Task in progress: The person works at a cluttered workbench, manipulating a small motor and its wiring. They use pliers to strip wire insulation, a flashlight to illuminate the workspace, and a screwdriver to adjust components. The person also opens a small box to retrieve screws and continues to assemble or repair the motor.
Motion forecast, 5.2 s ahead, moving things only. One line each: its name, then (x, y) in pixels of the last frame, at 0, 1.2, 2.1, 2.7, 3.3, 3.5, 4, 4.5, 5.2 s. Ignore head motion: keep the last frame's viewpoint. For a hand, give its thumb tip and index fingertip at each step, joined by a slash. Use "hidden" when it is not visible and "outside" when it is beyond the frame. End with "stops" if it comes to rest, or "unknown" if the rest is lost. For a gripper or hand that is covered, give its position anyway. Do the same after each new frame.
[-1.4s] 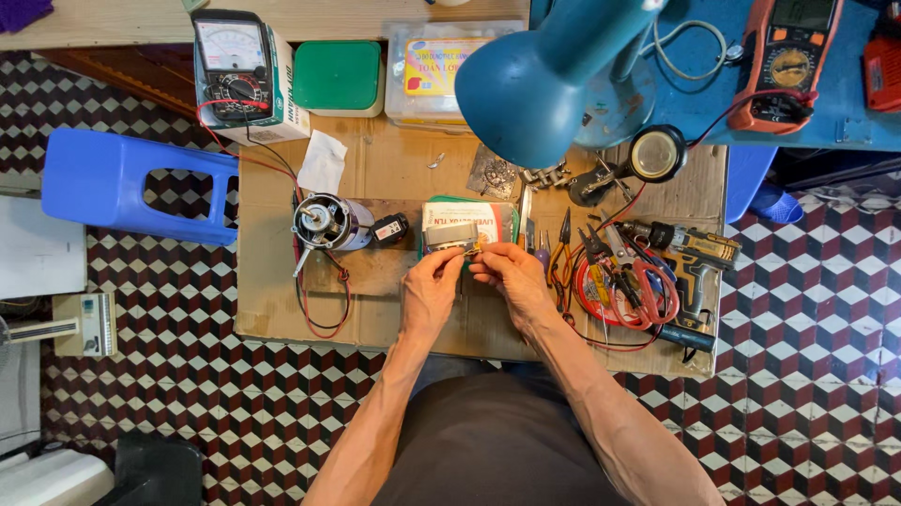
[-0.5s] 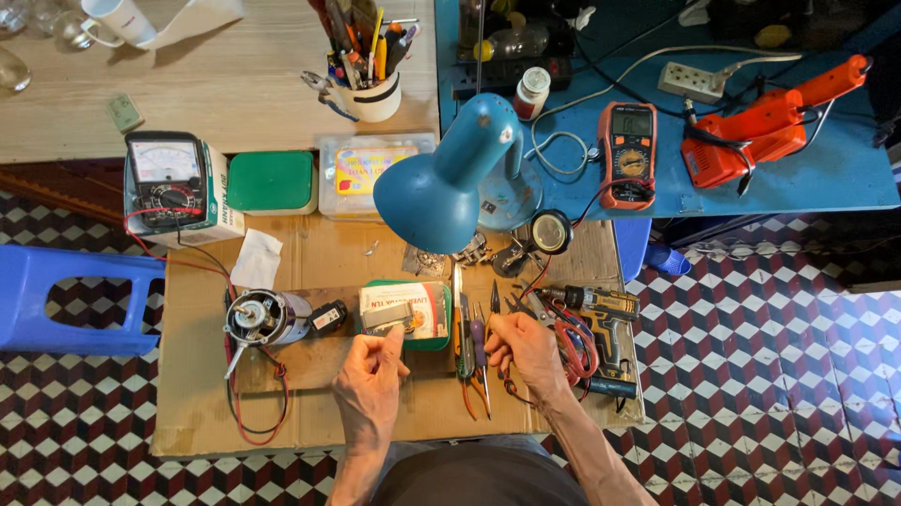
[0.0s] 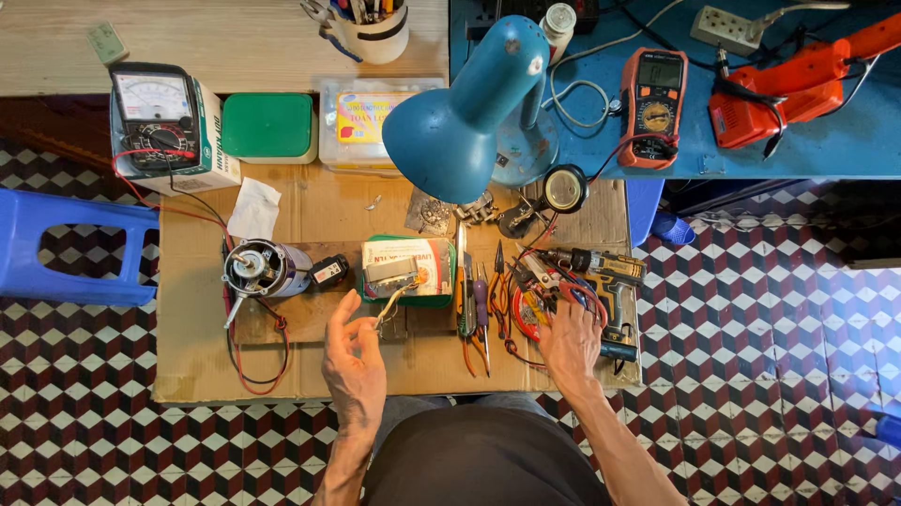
red-handled scissors: (563, 288) (548, 286) (573, 344) (577, 320) (566, 334) (537, 331) (534, 360) (509, 375) (493, 381)
left hand: (364, 325)/(352, 297) (340, 310)/(354, 304) (456, 368)/(452, 367) (419, 372)/(416, 372) (423, 365)/(419, 365) (386, 359)/(379, 366) (347, 204)/(351, 212) (384, 232)/(398, 234) (348, 283)/(354, 270)
right hand: (545, 324)/(563, 299) (548, 310)/(565, 279) (556, 351)/(552, 376) (554, 334)/(553, 357) (548, 342)/(555, 372) (522, 348)/(533, 363) (516, 367)/(519, 368) (492, 378)/(490, 393) (475, 385)/(496, 413)

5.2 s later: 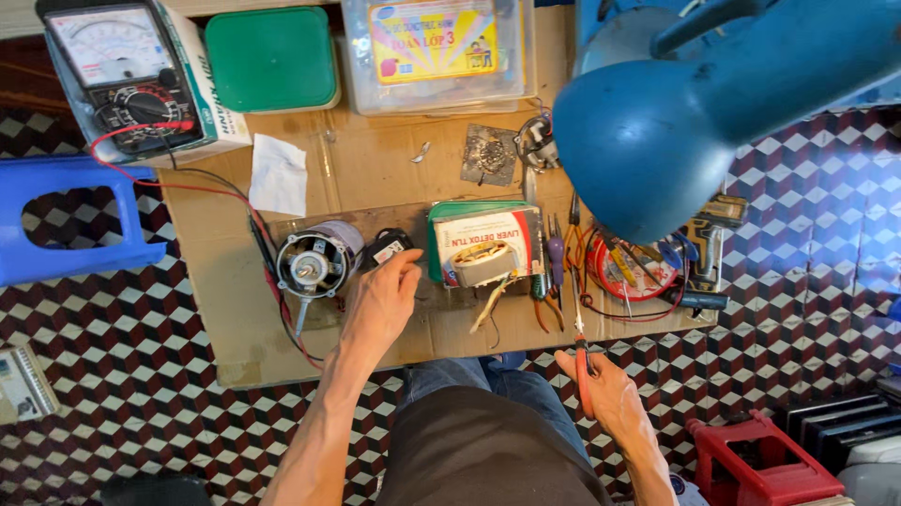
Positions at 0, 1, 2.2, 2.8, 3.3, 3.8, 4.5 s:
red-handled scissors: (581, 351) (703, 356) (702, 381) (702, 383) (694, 382) (693, 377) (652, 357)
purple-handled screwdriver: (556, 261) (556, 261) (556, 261) (577, 258) (576, 248) stops
green-handled utility knife: (538, 278) (538, 278) (538, 278) (551, 249) (545, 239) (549, 238) (546, 210)
orange-handled cutting pliers: (546, 306) (546, 306) hidden (531, 287) hidden hidden (537, 275)
left hand: (416, 268)/(417, 249) (542, 343)/(530, 330) (579, 290)/(553, 246) (589, 286)/(559, 244) (561, 268)/(516, 235) (552, 265)/(507, 246) (562, 285)/(523, 255)
right hand: (562, 357)/(580, 377) (636, 329)/(625, 330) (635, 347)/(641, 369) (625, 355)/(648, 383) (622, 357)/(646, 381) (620, 360)/(648, 385) (606, 336)/(623, 350)

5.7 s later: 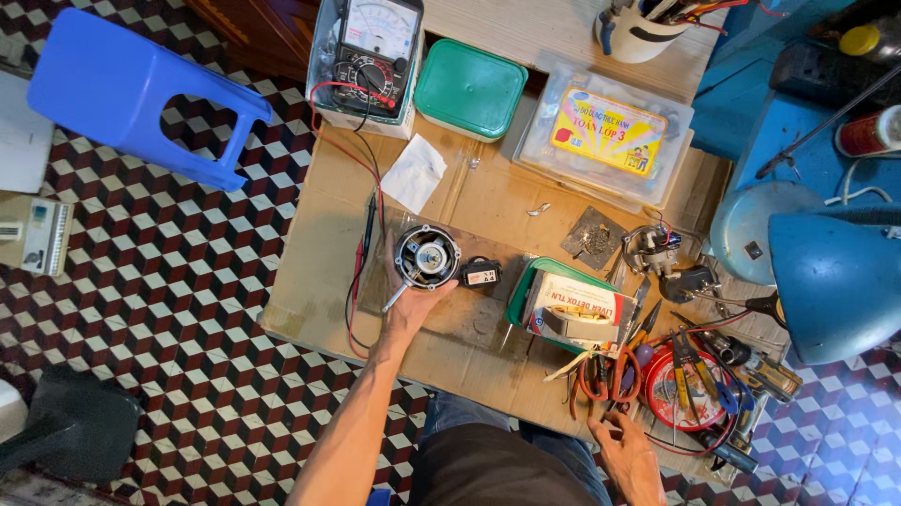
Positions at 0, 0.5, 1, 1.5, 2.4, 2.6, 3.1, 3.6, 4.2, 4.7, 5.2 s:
red-handled scissors: (617, 360) (632, 381) stops
cylindrical electric motor: (427, 257) (419, 291) (422, 300) stops
small black flashlight with white label: (480, 274) (480, 274) (480, 274) (480, 280) (500, 305) (507, 313) stops
left hand: (456, 282)/(392, 234) (443, 313)/(392, 271) (495, 361)/(487, 328) (487, 304)/(490, 273) (577, 281)/(575, 270) (583, 282)/(575, 273) (594, 283)/(602, 274) (599, 273)/(605, 274) (570, 258)/(578, 261) (541, 234)/(538, 235) (530, 234)/(537, 234)
right hand: (594, 420)/(607, 415) (594, 423)/(607, 423) (594, 401)/(605, 398) (596, 408)/(607, 401) (585, 468)/(597, 467) (595, 465)/(607, 462) (591, 459)/(602, 453) (597, 459)/(611, 452) (594, 454)/(607, 448) (604, 455)/(617, 445) (613, 444)/(630, 432)

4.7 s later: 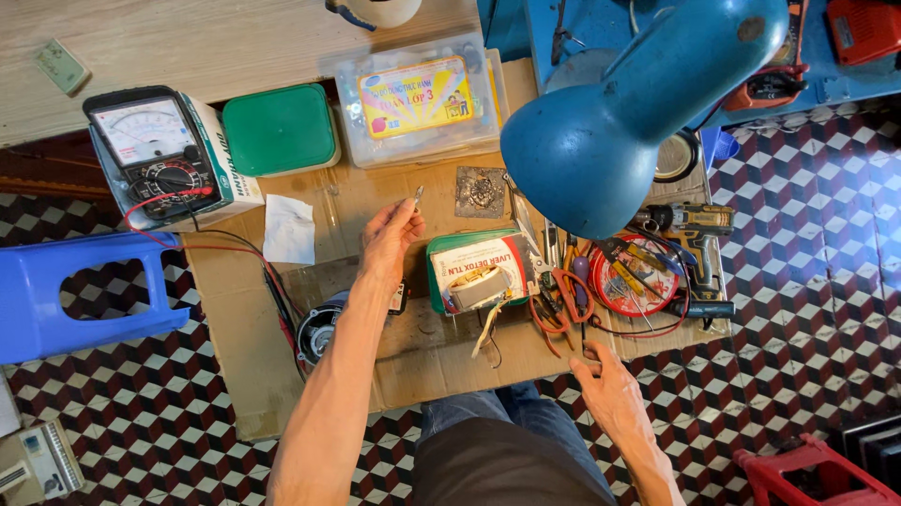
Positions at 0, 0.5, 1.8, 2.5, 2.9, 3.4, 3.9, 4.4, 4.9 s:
motor stator with copper windings and leads: (479, 288) (479, 288) (471, 276) (495, 278) (513, 287) (501, 280) (496, 282) (486, 283) (466, 275)
red-handled scissors: (552, 281) (552, 281) (591, 335) (618, 330) stops
left hand: (408, 202)/(412, 203) (397, 209)/(408, 204) (455, 297)/(445, 248) (486, 286)/(481, 257) (499, 298)/(497, 264) (490, 288)/(486, 257) (482, 287)/(479, 258) (475, 288)/(464, 262) (458, 275)/(453, 249)
right hand: (575, 361)/(588, 344) (573, 347)/(588, 327) (570, 307)/(570, 288) (566, 287)/(548, 274) (552, 284)/(535, 258) (531, 291)/(526, 256) (523, 294)/(522, 257) (513, 293)/(508, 261) (502, 296)/(500, 269)

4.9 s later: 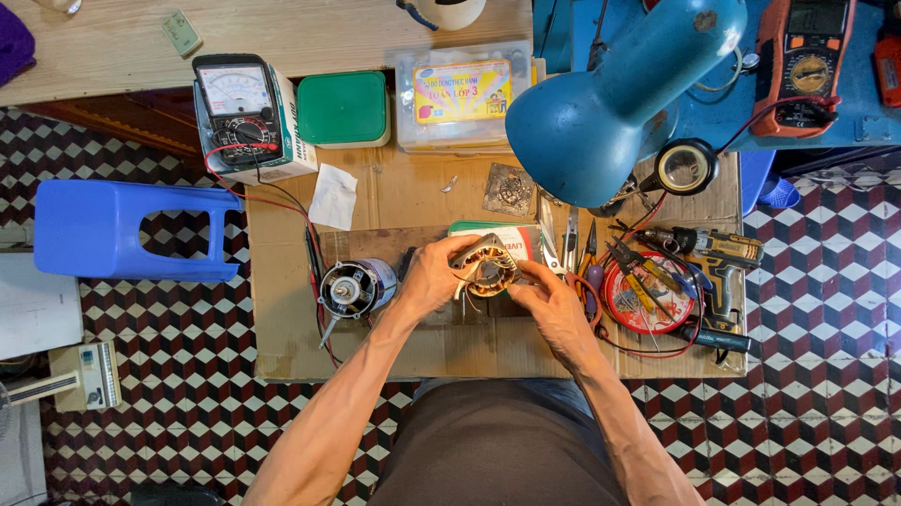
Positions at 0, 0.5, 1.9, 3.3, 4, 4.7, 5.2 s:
left hand: (478, 266)/(478, 242) (478, 262)/(480, 231) (483, 275)/(479, 245) (483, 314)/(485, 298) (434, 338)/(443, 334) (435, 332)/(440, 317) (482, 279)/(455, 222)
right hand: (514, 290)/(520, 267) (517, 283)/(521, 262) (506, 280)/(506, 274) (505, 307)/(502, 300) (575, 363)/(584, 353) (550, 317)/(568, 303) (526, 287)/(527, 224)

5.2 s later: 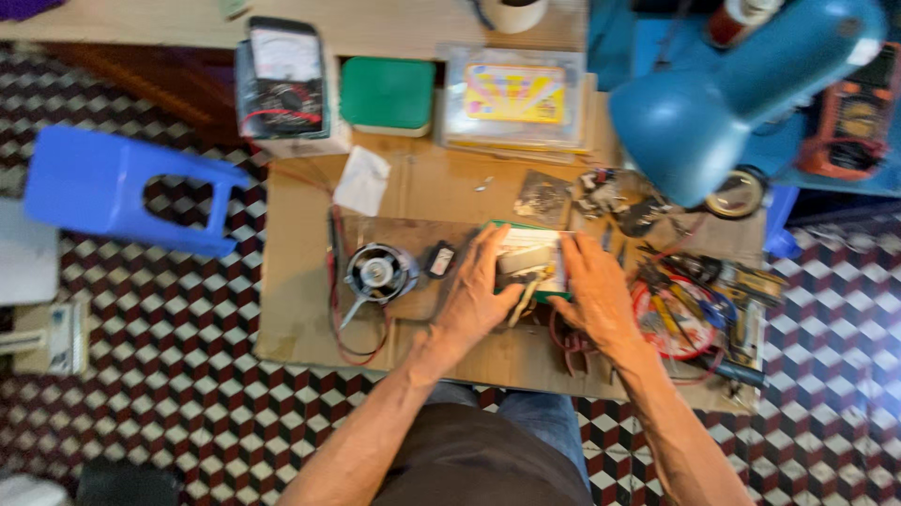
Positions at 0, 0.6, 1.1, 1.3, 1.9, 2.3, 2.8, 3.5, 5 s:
cylindrical electric motor: (380, 273) (373, 265) (381, 259) (376, 214) (395, 168) stops
small black flashlight with white label: (441, 260) (441, 260) (441, 260) (441, 260) (441, 260) (420, 255) (381, 279) (539, 387) (652, 382)
orange-handled cutting pliers: (574, 354) (574, 354) (574, 354) (574, 354) (574, 354) (574, 354) (574, 354) (574, 354) (559, 341)
left hand: (519, 285)/(502, 224) (395, 309)/(346, 272) (397, 282)/(352, 226) (392, 240)/(343, 182) (401, 203)/(366, 159) (432, 261)/(410, 236) (397, 283)/(377, 259) (524, 374)/(528, 378) (572, 355)/(547, 329)
right hand: (555, 301)/(568, 237) (550, 285)/(554, 224) (555, 287)/(562, 225) (557, 290)/(562, 227) (555, 301)/(561, 237) (554, 301)/(561, 235) (557, 300)/(566, 239) (540, 423)/(566, 380) (639, 395)/(648, 367)

